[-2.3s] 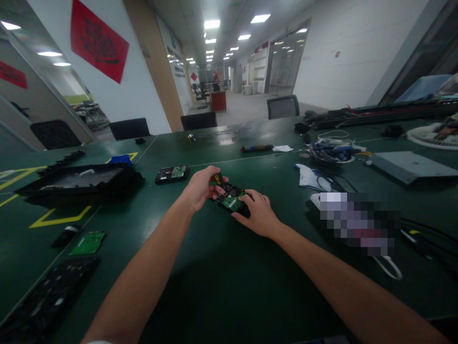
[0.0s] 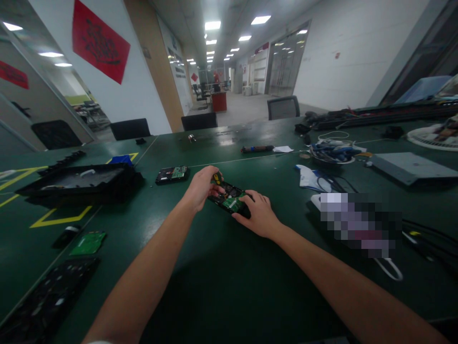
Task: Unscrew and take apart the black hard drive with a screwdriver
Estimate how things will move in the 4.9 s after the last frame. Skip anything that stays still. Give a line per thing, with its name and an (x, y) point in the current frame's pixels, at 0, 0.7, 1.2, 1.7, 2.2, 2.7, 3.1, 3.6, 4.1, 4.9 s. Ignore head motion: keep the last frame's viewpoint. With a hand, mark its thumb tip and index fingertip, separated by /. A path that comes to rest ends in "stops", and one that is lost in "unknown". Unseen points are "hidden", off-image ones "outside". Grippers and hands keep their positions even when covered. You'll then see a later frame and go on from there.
black and yellow screwdriver: (217, 181) (218, 182) (219, 182) (218, 181) (217, 181) (220, 183) (219, 181) (219, 182) (218, 182) (228, 183)
left hand: (219, 171)/(221, 175) (221, 171)/(223, 175) (222, 172)/(224, 176) (220, 171)/(222, 175) (218, 171)/(223, 175) (222, 172)/(226, 176) (220, 171)/(225, 176) (221, 172)/(224, 179) (222, 173)/(223, 178) (234, 174)/(232, 178)

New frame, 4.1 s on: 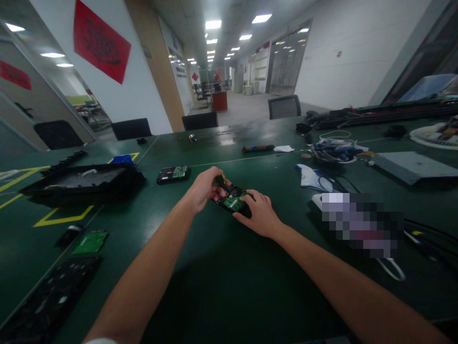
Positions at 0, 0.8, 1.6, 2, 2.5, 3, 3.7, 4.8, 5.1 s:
black and yellow screwdriver: (219, 182) (228, 183) (221, 179) stops
left hand: (223, 172)/(224, 177) (235, 174)/(232, 178) (228, 169)/(232, 175) (224, 169)/(228, 175) (224, 168)/(226, 173) (223, 168)/(226, 173) (228, 168)/(230, 175) stops

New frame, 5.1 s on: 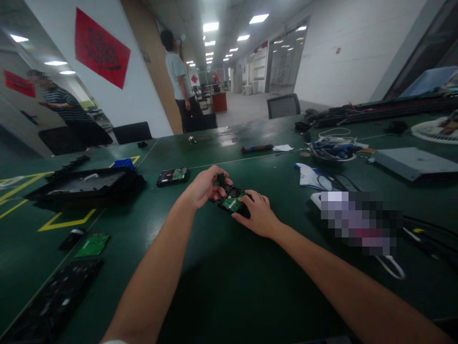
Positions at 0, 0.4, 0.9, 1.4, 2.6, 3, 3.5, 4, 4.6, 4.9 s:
left hand: (223, 171)/(227, 176) (223, 170)/(226, 176) (220, 170)/(222, 174) (220, 168)/(222, 175) (224, 170)/(226, 176) (225, 172)/(227, 178) (227, 174)/(227, 179) (224, 166)/(227, 175) (220, 168)/(222, 167) (226, 173)/(218, 165)

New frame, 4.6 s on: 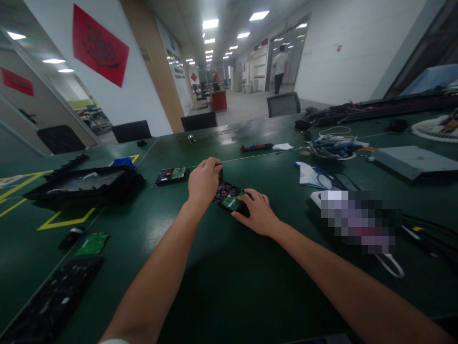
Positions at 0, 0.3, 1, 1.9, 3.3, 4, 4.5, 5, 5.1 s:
left hand: (219, 166)/(221, 165) (226, 172)/(217, 164) (224, 170)/(217, 163) (220, 170)/(222, 162) (226, 173)/(218, 162) stops

